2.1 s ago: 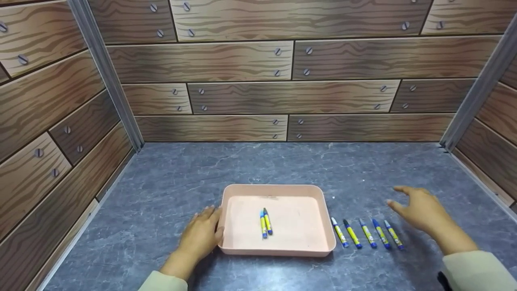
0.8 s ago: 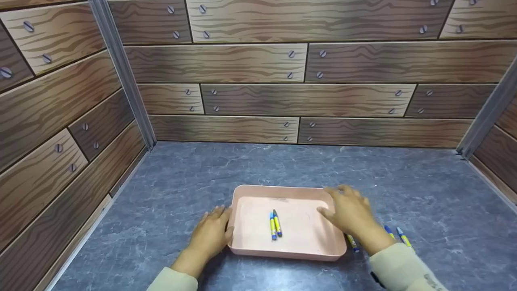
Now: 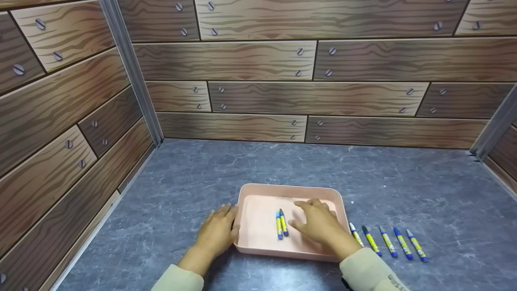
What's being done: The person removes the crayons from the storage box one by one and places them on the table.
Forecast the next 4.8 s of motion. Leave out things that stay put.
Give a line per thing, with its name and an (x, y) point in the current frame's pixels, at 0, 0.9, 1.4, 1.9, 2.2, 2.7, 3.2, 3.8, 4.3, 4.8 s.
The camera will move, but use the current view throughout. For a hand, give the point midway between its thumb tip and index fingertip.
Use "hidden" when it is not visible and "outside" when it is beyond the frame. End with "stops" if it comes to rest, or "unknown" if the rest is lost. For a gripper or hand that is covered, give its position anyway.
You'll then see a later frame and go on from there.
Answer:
green crayon with yellow wrapper: (284, 222) (284, 222) (284, 224) (288, 221) (298, 209) (340, 200) (396, 214) (426, 240) (430, 246) (432, 249)
right hand: (298, 213) (292, 219) (291, 222) (293, 221) (303, 208) (343, 198) (398, 213) (428, 236) (432, 244) (424, 219)

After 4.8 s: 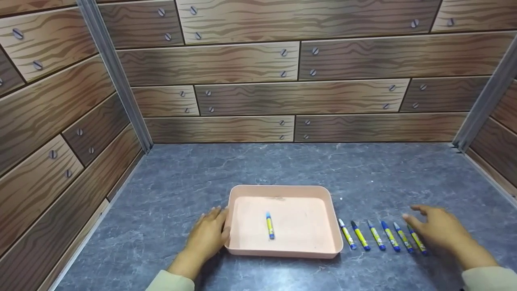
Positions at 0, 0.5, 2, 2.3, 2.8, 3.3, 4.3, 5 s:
light blue crayon with yellow wrapper: (270, 226) (270, 226) (270, 226) (270, 226) (270, 226) (269, 225) (290, 202) (356, 196)
right hand: (409, 212) (387, 190) (295, 201) (285, 208) (277, 218) (279, 224) (296, 204) (361, 200)

